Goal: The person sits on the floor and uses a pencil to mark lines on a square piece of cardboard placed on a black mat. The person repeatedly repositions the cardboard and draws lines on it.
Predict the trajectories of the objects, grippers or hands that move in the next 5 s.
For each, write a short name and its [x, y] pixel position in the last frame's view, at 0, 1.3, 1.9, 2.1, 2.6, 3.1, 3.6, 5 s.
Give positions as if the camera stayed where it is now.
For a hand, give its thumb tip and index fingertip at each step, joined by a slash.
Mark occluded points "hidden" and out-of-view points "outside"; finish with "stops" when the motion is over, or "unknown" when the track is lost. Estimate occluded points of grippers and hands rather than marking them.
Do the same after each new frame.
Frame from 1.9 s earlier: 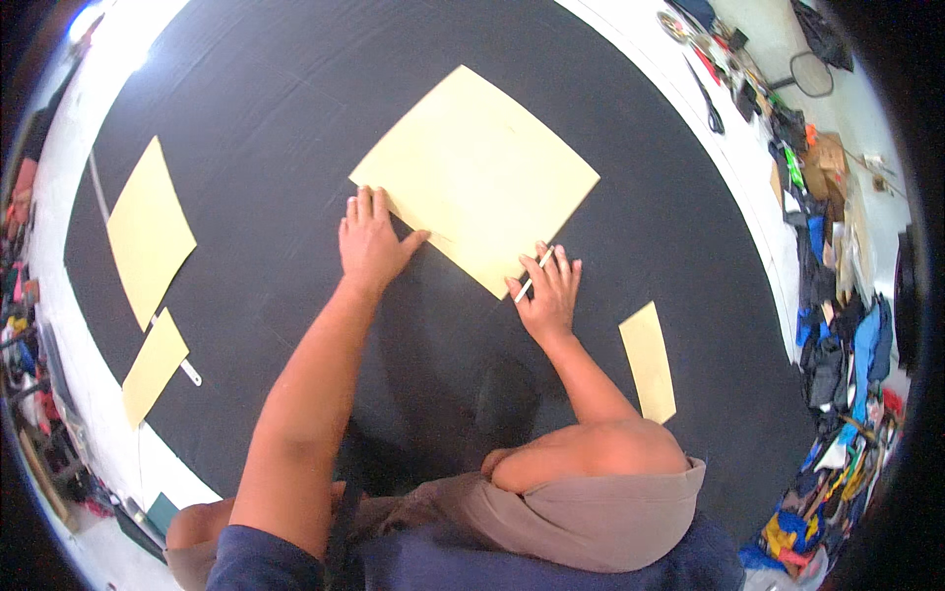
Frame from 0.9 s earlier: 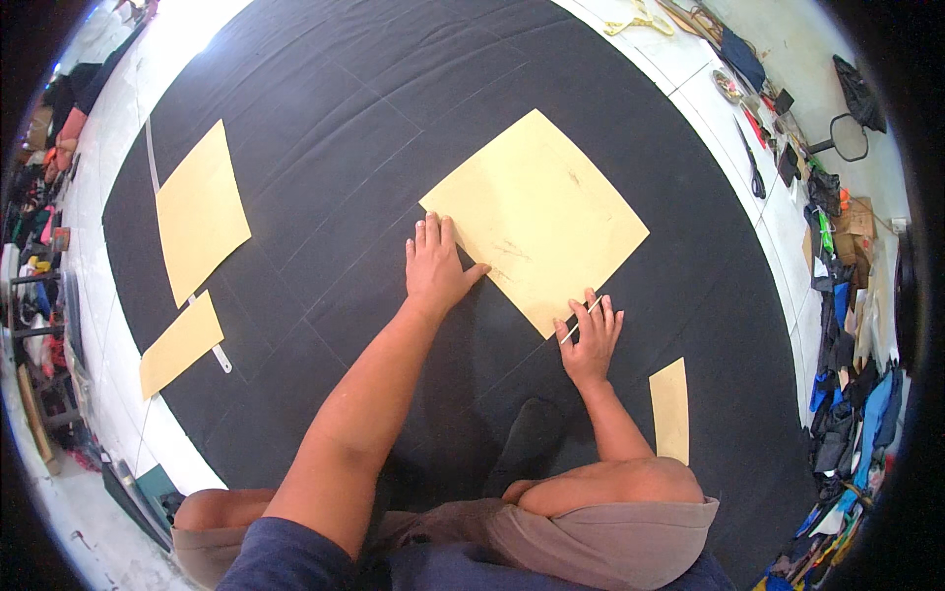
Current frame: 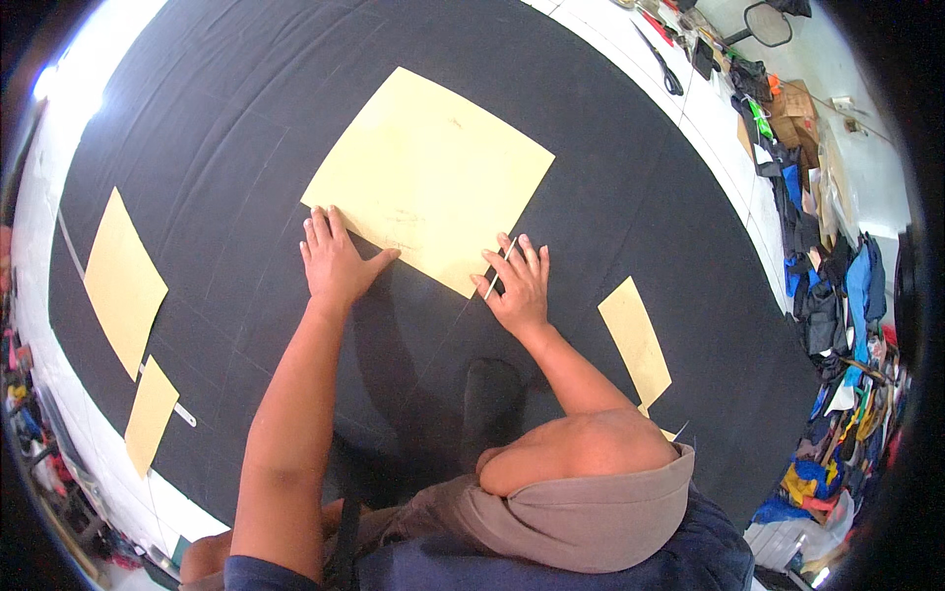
thin pencil: [501, 267] [511, 270] [497, 269] [495, 270] [493, 271] [496, 269] [404, 143] [355, 135]
left hand: [393, 254]/[328, 208] [404, 255]/[336, 209] [394, 256]/[350, 195] [392, 256]/[354, 191] [410, 243]/[371, 187] [413, 251]/[374, 189] [417, 255]/[371, 184] [426, 250]/[383, 187]
right hand: [475, 278]/[488, 254] [488, 279]/[498, 254] [475, 280]/[488, 256] [472, 280]/[485, 256] [470, 281]/[482, 256] [474, 278]/[485, 254] [386, 152]/[387, 155] [343, 147]/[346, 148]

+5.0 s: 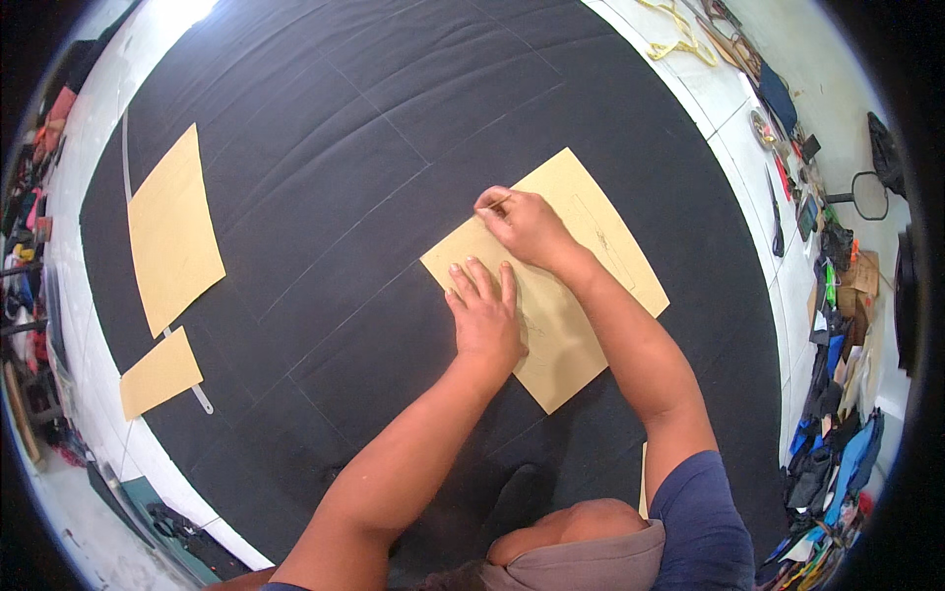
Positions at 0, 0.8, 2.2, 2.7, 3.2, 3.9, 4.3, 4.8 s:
thin pencil: [496, 202] [581, 136] [585, 153] [583, 153] [612, 200] [660, 292] [658, 281] [654, 277]
left hand: [519, 346]/[501, 265] [510, 346]/[494, 266] [512, 352]/[492, 268] [508, 354]/[489, 267] [501, 350]/[484, 265] [490, 346]/[477, 256] stops
right hand: [480, 211]/[479, 209] [567, 140]/[568, 144] [564, 150]/[562, 153] [572, 149]/[570, 149] [602, 193]/[600, 191] [656, 286]/[652, 281] [653, 278]/[650, 272] [648, 273]/[645, 269]

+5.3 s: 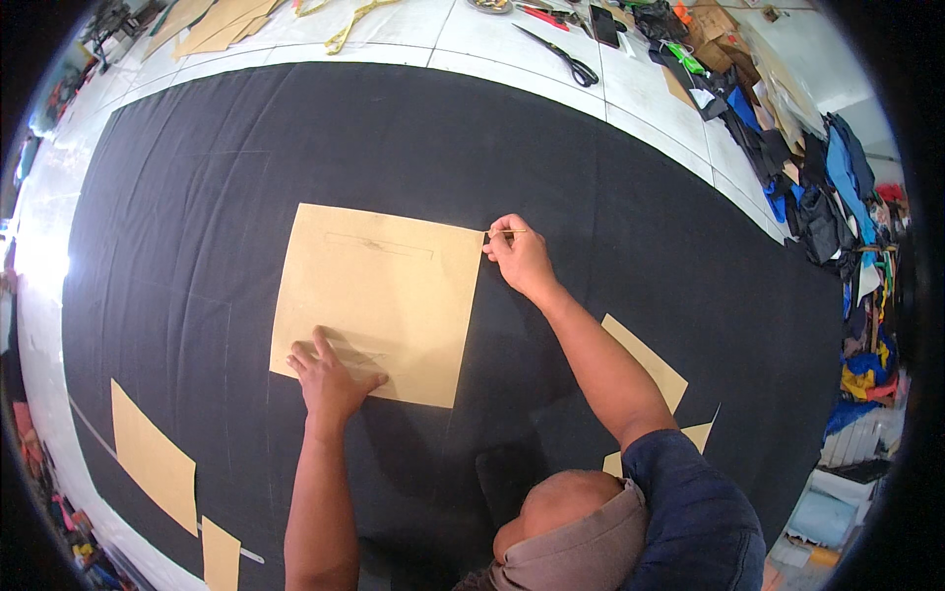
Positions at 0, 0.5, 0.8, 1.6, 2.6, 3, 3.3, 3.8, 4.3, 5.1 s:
thin pencil: [501, 233] hidden hidden [465, 391] [486, 233] [490, 217] [567, 175] [556, 174] [561, 198] hidden
left hand: [377, 382]/[311, 331] [375, 378]/[310, 326] [377, 376]/[311, 324] [378, 374]/[312, 323] [373, 378]/[310, 327] [373, 376]/[309, 324] [371, 371]/[306, 328] [457, 155]/[427, 130] [446, 190]/[419, 161] [449, 202]/[425, 167]
right hand: [493, 230]/[491, 230] [481, 262]/[484, 255] [462, 387]/[459, 380] [458, 397]/[460, 393] [481, 247]/[485, 245] [485, 217]/[488, 214] [555, 169]/[555, 165] [546, 176]/[549, 168] [537, 212]/[548, 205] [593, 44]/[621, 49]

